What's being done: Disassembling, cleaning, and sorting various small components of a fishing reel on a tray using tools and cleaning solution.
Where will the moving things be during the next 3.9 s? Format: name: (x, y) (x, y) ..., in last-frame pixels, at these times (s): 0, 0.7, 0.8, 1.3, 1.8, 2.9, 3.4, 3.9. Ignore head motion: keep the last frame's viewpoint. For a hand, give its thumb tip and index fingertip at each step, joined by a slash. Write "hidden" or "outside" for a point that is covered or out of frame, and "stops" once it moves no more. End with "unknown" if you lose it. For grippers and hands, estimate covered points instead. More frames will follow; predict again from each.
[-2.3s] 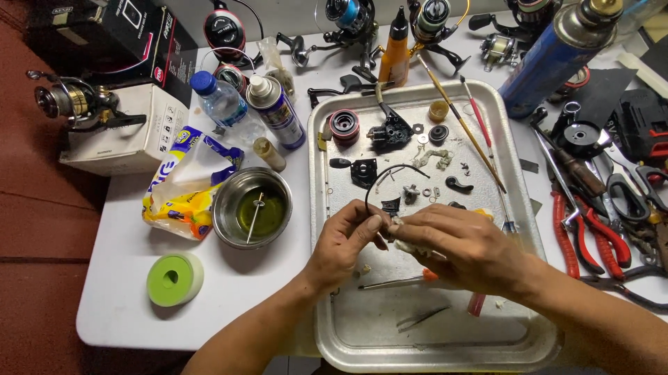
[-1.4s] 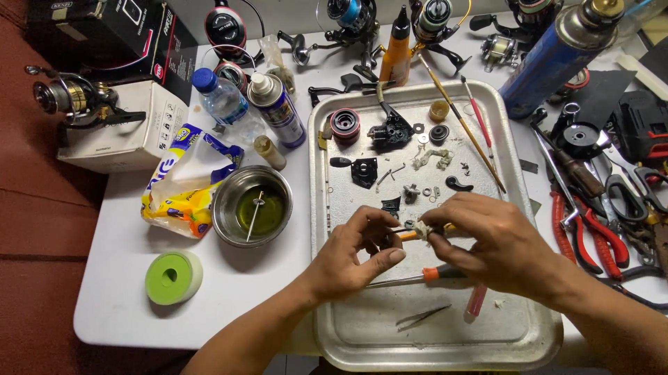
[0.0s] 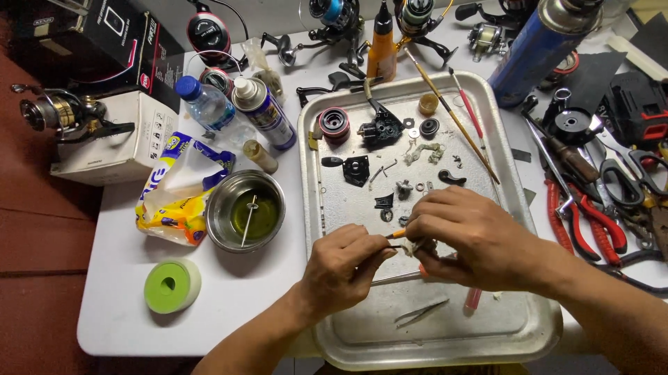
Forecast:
curved black bail wire: (395, 247) (393, 250) (385, 246) (326, 203) (342, 213) (385, 248) (380, 250) (386, 246)
crumpled dirty white tissue wad: (415, 247) (410, 246) (416, 237) (422, 190) (418, 225) (413, 247) (415, 240) (400, 241)
left hand: (392, 250)/(388, 249) (395, 256)/(392, 255) (383, 251)/(381, 251) (326, 212)/(341, 221) (343, 220)/(358, 228) (383, 255)/(387, 250) (389, 263)/(389, 249) (389, 256)/(391, 244)
right hand: (413, 253)/(413, 240) (413, 255)/(414, 246) (420, 242)/(418, 238) (428, 192)/(413, 189) (408, 238)/(395, 219) (411, 273)/(405, 237) (425, 259)/(407, 226) (406, 262)/(401, 248)

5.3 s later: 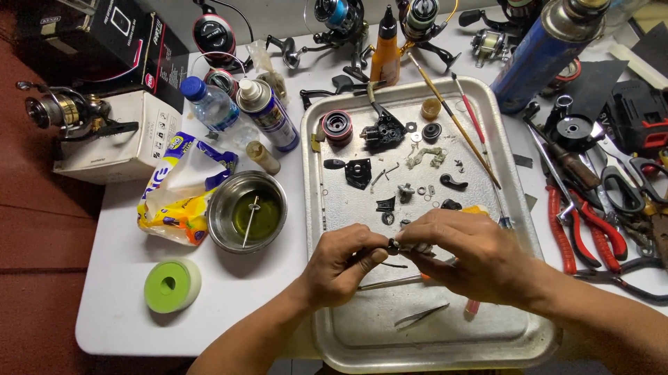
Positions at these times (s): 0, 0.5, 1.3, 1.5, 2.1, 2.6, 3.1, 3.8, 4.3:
curved black bail wire: (384, 260) (375, 273) (370, 282) (368, 282) (349, 303) (392, 250) (362, 206) (338, 196) (383, 217)
crumpled dirty white tissue wad: (415, 248) (412, 247) (412, 245) (409, 245) (398, 262) (407, 248) (396, 243) (414, 228) (434, 195)
left hand: (383, 254)/(390, 251) (384, 254)/(392, 253) (383, 241)/(395, 250) (384, 241)/(395, 252) (383, 257)/(386, 275) (372, 259)/(388, 252) (393, 255)/(391, 247) (388, 235)/(384, 228) (369, 243)/(388, 244)
right hand: (402, 258)/(400, 240) (409, 257)/(402, 244) (406, 248)/(396, 240) (405, 247)/(393, 244) (403, 273)/(402, 268) (401, 249)/(401, 252) (404, 259)/(398, 243) (400, 231)/(398, 234) (429, 209)/(419, 186)

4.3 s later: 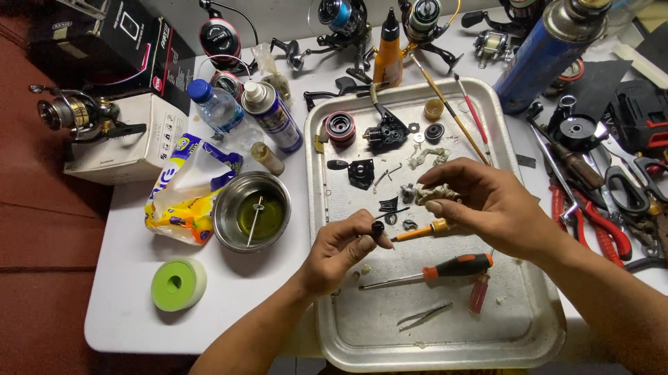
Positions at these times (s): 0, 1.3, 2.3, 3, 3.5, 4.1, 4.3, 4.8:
curved black bail wire: (384, 217) (378, 222) (368, 207) (382, 262) (417, 272) (410, 224) (403, 230) (395, 240)
crumpled dirty white tissue wad: (435, 195) (417, 247) (357, 235) (370, 230) (392, 250) (394, 247) (383, 245) (377, 246)
left hand: (371, 242)/(390, 243) (400, 258)/(399, 259) (349, 223)/(357, 232) (361, 236)/(370, 220) (382, 266)/(403, 233) (391, 254)/(396, 241) (377, 248)/(386, 238) (379, 239)/(384, 247)
right hand: (430, 209)/(420, 186) (415, 254)/(408, 250) (416, 212)/(408, 174) (403, 237)/(397, 260) (410, 242)/(410, 250) (408, 255)/(405, 242) (407, 262)/(404, 231) (409, 243)/(406, 241)

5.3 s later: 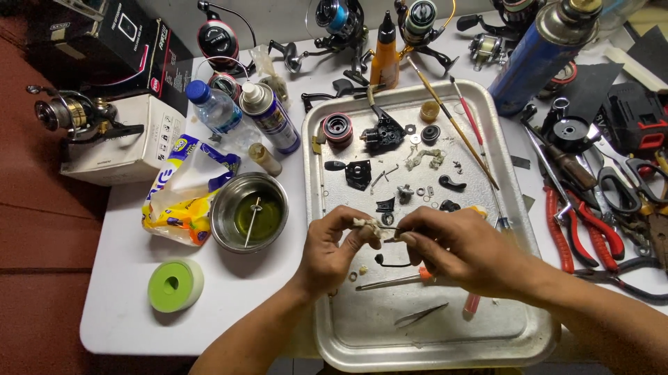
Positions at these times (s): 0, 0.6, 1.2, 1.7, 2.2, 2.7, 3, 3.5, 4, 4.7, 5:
curved black bail wire: (402, 245) (483, 170) (476, 175) (388, 220) (389, 226) (388, 218) (392, 221) (362, 197) (373, 232) (386, 253) (387, 260)
crumpled dirty white tissue wad: (369, 228) (336, 200) (349, 208) (348, 207) (347, 205) (347, 205) (347, 205) hidden hidden (348, 214) (377, 232)
left hand: (373, 230)/(376, 226) (334, 200)/(337, 201) (364, 210)/(351, 190) (367, 225)/(376, 215) (381, 239)/(391, 235) (391, 251)/(388, 253) (395, 256)/(389, 259) (391, 239)/(381, 239) (369, 230)/(357, 224) (352, 218)/(348, 204) (374, 233)/(372, 222)
right hand: (411, 234)/(397, 235) (498, 153)/(486, 150) (482, 157)/(469, 155) (414, 210)/(409, 209) (410, 206)/(402, 200) (405, 210)/(395, 206) (405, 237)/(395, 227) (399, 247)/(396, 234) (419, 251)/(421, 241) (430, 269)/(437, 260) (400, 241)/(389, 213)

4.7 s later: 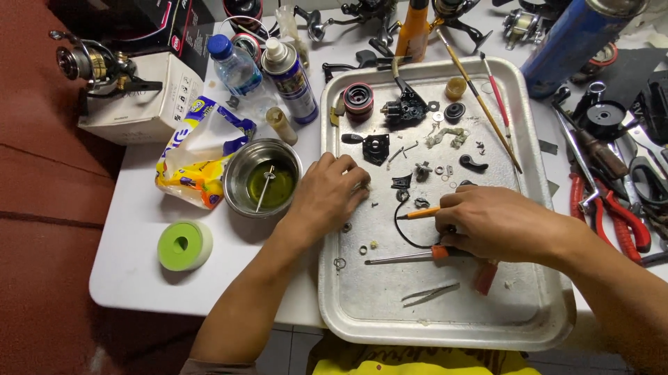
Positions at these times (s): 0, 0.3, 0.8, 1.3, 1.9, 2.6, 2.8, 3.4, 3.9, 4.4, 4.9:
crumpled dirty white tissue wad: (364, 187) (396, 201) (417, 186) (415, 190) (424, 199) (404, 229) (408, 233) (407, 205) (402, 203) (398, 211) (398, 212)
tiny beige roller bushing: (374, 245) hidden hidden hidden (396, 219) hidden hidden hidden hidden hidden hidden
left hand: (367, 192)/(364, 179) (391, 204)/(391, 192) (379, 249)/(370, 229) (379, 251)/(368, 240) (393, 224)/(394, 211) (399, 239)/(405, 178) (401, 234)/(404, 168) (396, 215)/(398, 200) (402, 219)/(402, 198) (391, 219)/(390, 205) (397, 218)/(389, 203)
right hand: (444, 248)/(452, 240) (417, 215)/(408, 185) (426, 199)/(427, 189) (426, 201)/(425, 191) (440, 208)/(429, 191) (416, 250)/(396, 231) (414, 246)/(401, 223) (419, 222)/(414, 203) (413, 218)/(403, 204) (409, 229)/(407, 202) (403, 230)/(405, 215)

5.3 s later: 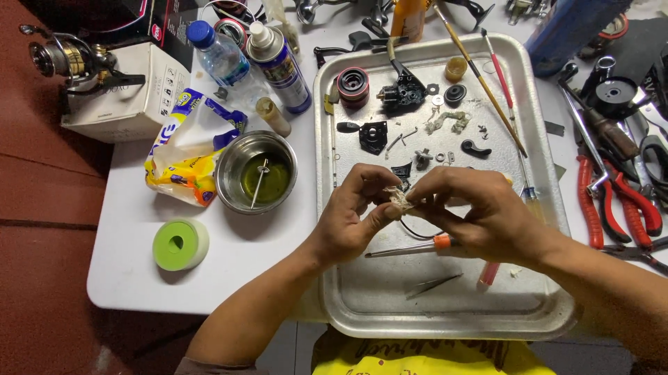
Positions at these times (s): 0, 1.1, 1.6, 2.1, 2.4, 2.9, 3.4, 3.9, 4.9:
crumpled dirty white tissue wad: (398, 201) (407, 196) (407, 198) (409, 201) (417, 211) (420, 206) (425, 178) (419, 210) (427, 183)
tiny beige roller bushing: hidden hidden hidden hidden hidden hidden (391, 178) (396, 185) (405, 198)
left hand: (398, 204)/(396, 181) (414, 220)/(402, 181) (405, 200)/(407, 189) (409, 208)/(401, 198) (411, 206)/(401, 206) (406, 202)/(401, 209) (388, 182)/(405, 182) (407, 216)/(415, 205) (400, 200)/(418, 205)
right hand: (415, 207)/(405, 203) (423, 196)/(415, 183) (417, 203)/(408, 188) (422, 200)/(413, 194) (420, 210)/(412, 202) (420, 218)/(415, 202) (440, 193)/(426, 169) (430, 216)/(418, 202) (432, 182)/(425, 176)

